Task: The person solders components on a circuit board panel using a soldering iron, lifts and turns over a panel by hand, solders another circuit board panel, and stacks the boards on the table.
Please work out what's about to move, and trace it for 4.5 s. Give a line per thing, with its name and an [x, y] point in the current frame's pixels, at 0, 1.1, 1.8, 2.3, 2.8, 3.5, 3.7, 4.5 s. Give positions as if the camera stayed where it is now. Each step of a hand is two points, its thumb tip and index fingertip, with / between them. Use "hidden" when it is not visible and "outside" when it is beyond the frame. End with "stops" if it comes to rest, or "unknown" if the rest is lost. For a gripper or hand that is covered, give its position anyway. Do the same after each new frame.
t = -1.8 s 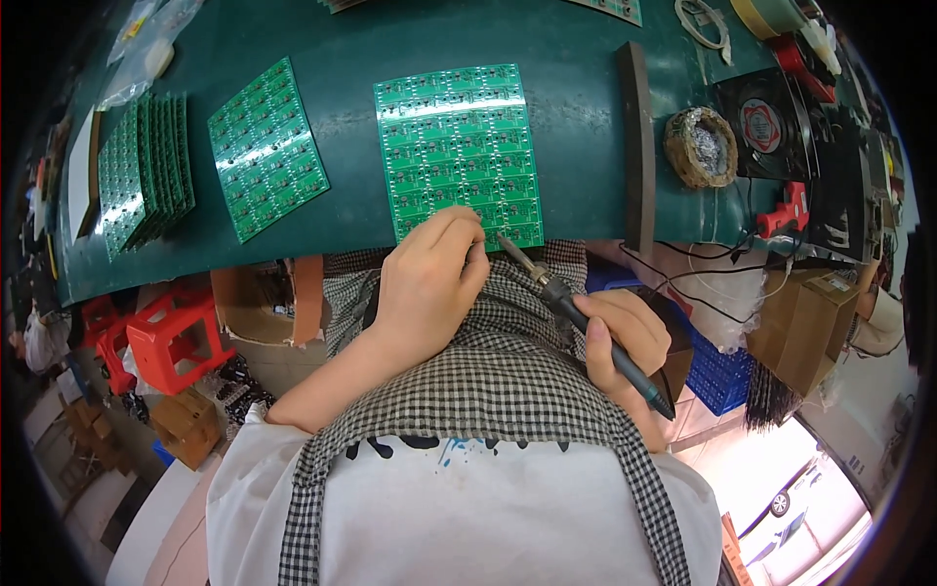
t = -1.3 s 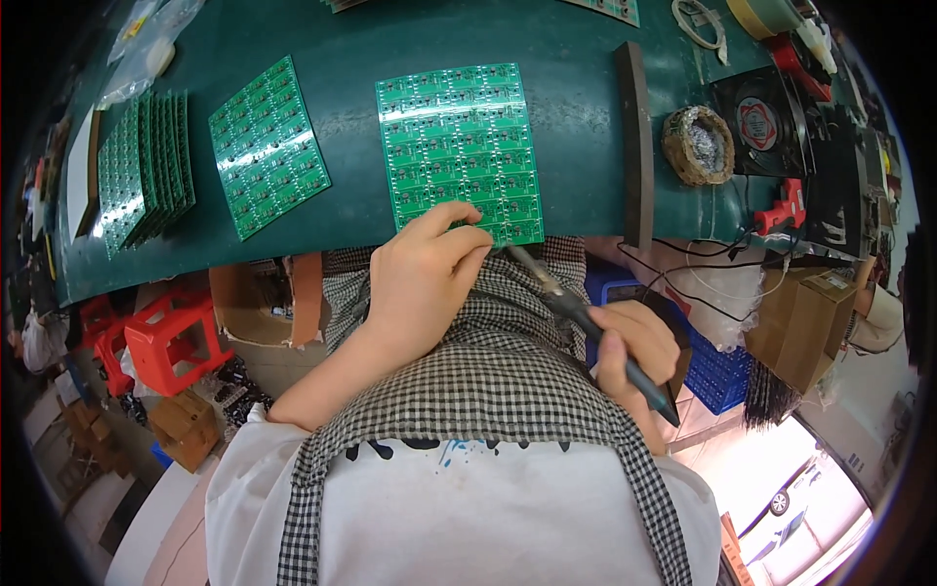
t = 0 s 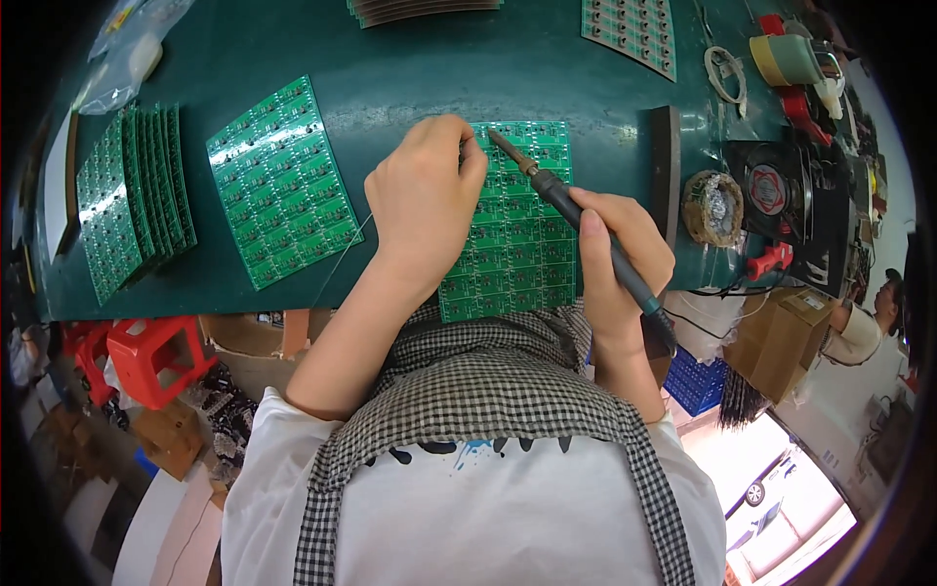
soldering iron: [571, 209] [577, 229] [579, 253] [579, 275] [574, 285] [574, 305] [574, 314] [594, 321]
thin solder wire: [348, 249] [356, 268] [362, 282] [362, 291] [371, 303] hidden hidden hidden
left hand: [471, 144]/[460, 141] [469, 170]/[464, 160] [472, 195]/[467, 184] [475, 207]/[465, 199] [472, 217]/[470, 208] [474, 236]/[472, 227] [477, 241]/[474, 231] [472, 265]/[470, 257]
right hand: [581, 212]/[582, 192] [590, 234]/[589, 217] [593, 257]/[592, 240] [593, 281]/[591, 263] [587, 291]/[585, 271] [589, 310]/[585, 291] [588, 320]/[585, 302] [613, 330]/[610, 307]

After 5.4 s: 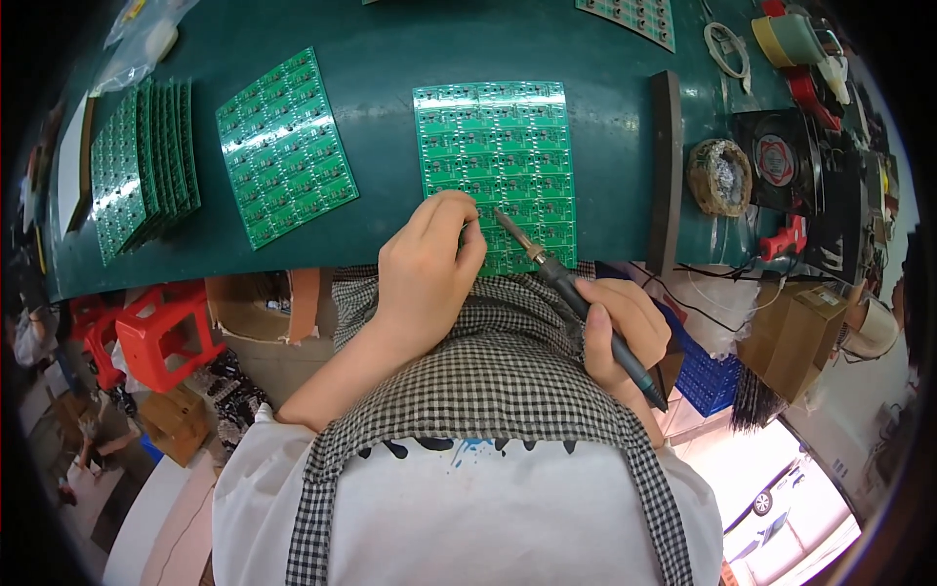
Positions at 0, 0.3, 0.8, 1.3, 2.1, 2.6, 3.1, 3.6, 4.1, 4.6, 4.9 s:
soldering iron: [574, 296] [571, 305] [573, 321] [580, 339] [680, 336] [652, 324] [596, 327] [615, 325] [631, 300] [541, 161] [530, 150]
thin solder wire: hidden hidden hidden hidden hidden hidden hidden [391, 173] [384, 151] [397, 134] [403, 126]
left hand: [471, 229]/[467, 218] [474, 229]/[469, 217] [473, 245]/[473, 234] [474, 271]/[475, 261] [445, 260]/[440, 253] [356, 197]/[359, 186] [26, 298]/[25, 271] [406, 167]/[398, 161] [400, 148]/[392, 141] [412, 128]/[406, 122] [415, 122]/[406, 119]
right hand: [586, 305]/[586, 280] [583, 309]/[583, 287] [585, 326]/[583, 306] [591, 346]/[592, 327] [688, 358]/[693, 330] [666, 342]/[670, 313] [612, 343]/[608, 324] [636, 335]/[628, 313] [652, 314]/[643, 293] [567, 158]/[554, 140] [545, 145]/[536, 128]

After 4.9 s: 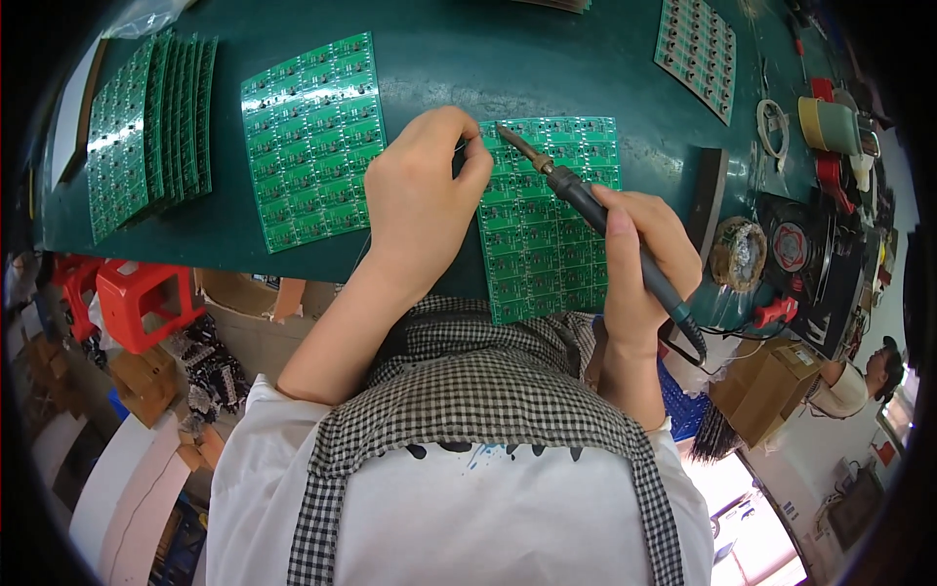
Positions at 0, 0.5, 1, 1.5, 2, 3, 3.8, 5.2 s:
soldering iron: [593, 212] [602, 230] [596, 239] [605, 264] [595, 271] [594, 290] [716, 330] [591, 328]
thin solder wire: [461, 146] [463, 159] [474, 168] [474, 196] [475, 203] [477, 217] hidden hidden
left hand: [474, 144]/[467, 140] [477, 156]/[474, 148] [475, 170]/[472, 161] [485, 200]/[479, 189] [480, 199]/[482, 188] [483, 220]/[481, 207] [461, 251]/[466, 242] [481, 250]/[485, 240]
right hand: [608, 211]/[605, 193] [621, 234]/[615, 216] [613, 239]/[608, 222] [623, 266]/[621, 247] [615, 275]/[611, 256] [613, 296]/[608, 277] [707, 345]/[724, 325] [607, 333]/[601, 313]

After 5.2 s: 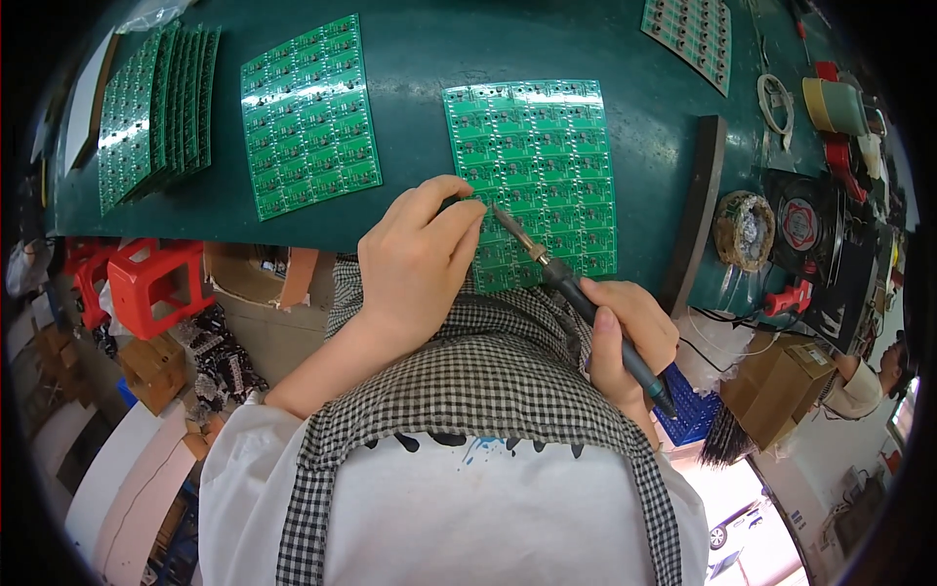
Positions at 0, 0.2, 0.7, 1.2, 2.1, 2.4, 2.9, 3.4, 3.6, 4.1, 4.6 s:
soldering iron: [580, 299] [595, 305] [586, 310] [580, 311] [582, 338] [592, 346] [585, 348] [693, 352] [713, 345] [705, 346] [682, 325]
green circuit board panel: [534, 180] [535, 180] [534, 179] [533, 180] [533, 178] [535, 180] [536, 179] [540, 182] [540, 182] [515, 176] [136, 111]
thin solder wire: hidden [469, 238] hidden hidden hidden [476, 278] hidden hidden hidden hidden hidden
left hand: [466, 219]/[468, 208] [468, 237]/[471, 225] [469, 235]/[471, 222] [472, 237]/[474, 223] [473, 260]/[475, 250] [477, 281]/[478, 270] [477, 276]/[482, 265] [456, 254]/[455, 243] [432, 230]/[424, 212] [442, 224]/[438, 178] [97, 172]/[100, 153]
right hand: [598, 305]/[591, 283] [613, 316]/[607, 293] [607, 316]/[600, 297] [599, 317]/[593, 298] [600, 343]/[595, 325] [610, 353]/[606, 335] [600, 354]/[595, 337] [703, 404]/[702, 361] [703, 326]/[728, 318] [697, 355]/[732, 312] [674, 319]/[672, 292]

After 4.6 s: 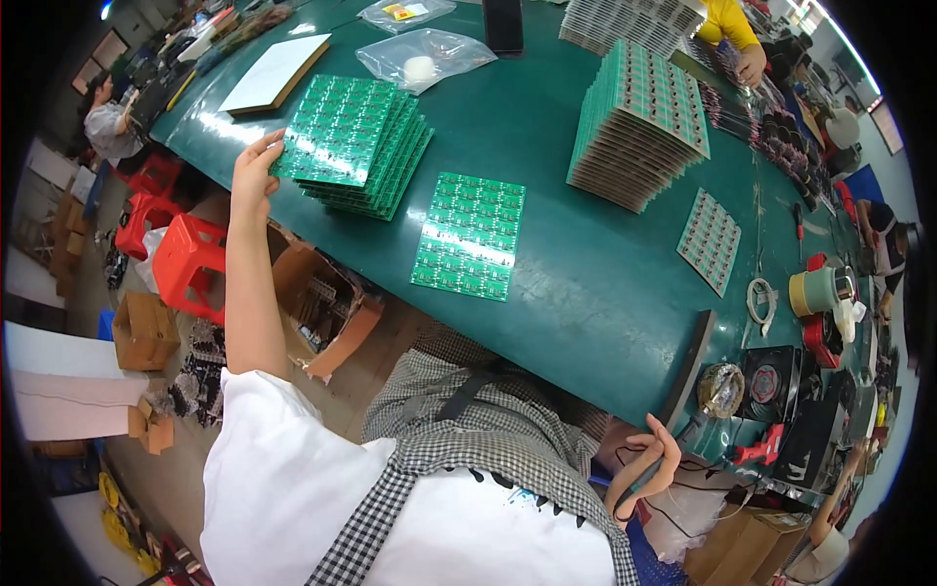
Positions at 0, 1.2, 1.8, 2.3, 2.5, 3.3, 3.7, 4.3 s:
soldering iron: [666, 451] [656, 442] [653, 419] [781, 340] [810, 274] [747, 254] [753, 260] [773, 317]
green circuit board panel: [470, 236] [470, 236] [514, 337] [711, 278] [766, 213] [701, 239] [702, 237] hidden
green circuit board panel: [710, 240] [710, 240] [710, 240] [710, 240] [710, 240] hidden hidden [684, 327]
left hand: [283, 141]/[290, 130] [450, 314]/[432, 253] [468, 349]/[489, 342] [699, 231]/[698, 230] [760, 166]/[744, 171] [688, 211]/[681, 208] [687, 220]/[676, 210] [635, 272]/[644, 256]
right hand: [661, 445]/[661, 429] [648, 429]/[645, 418] [612, 407]/[633, 403] [746, 323]/[768, 326] [792, 250]/[807, 249] [723, 255]/[733, 250] [726, 251]/[743, 256] [714, 350]/[735, 329]

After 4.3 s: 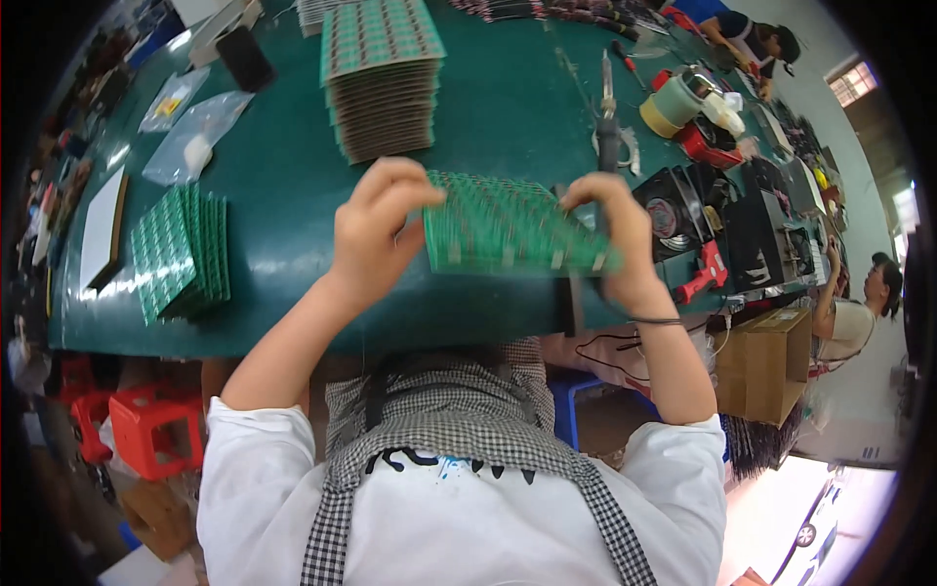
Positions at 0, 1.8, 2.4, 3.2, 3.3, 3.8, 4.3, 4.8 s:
soldering iron: [608, 154] [436, 256] [444, 252] [602, 252] [616, 253] [596, 240] [588, 235] [462, 244]
green circuit board panel: [512, 224] [426, 285] [427, 277] [421, 283] stops
long dark metal bar: [570, 293] [570, 293] [570, 293] [570, 293] [570, 293] [568, 258] [554, 264] [439, 280]
left hand: [427, 208]/[422, 191] [375, 311]/[384, 295] [378, 304]/[386, 292] [374, 313]/[361, 291] [389, 344]/[363, 305] [400, 368]/[372, 319] [402, 371]/[370, 318] [374, 302]/[365, 280]
right hand: [567, 223]/[569, 191] [476, 285]/[443, 275] [480, 284]/[449, 272] [585, 271]/[587, 254] [591, 271]/[600, 258] [571, 259]/[584, 248] [559, 262]/[574, 254] [440, 278]/[449, 267]

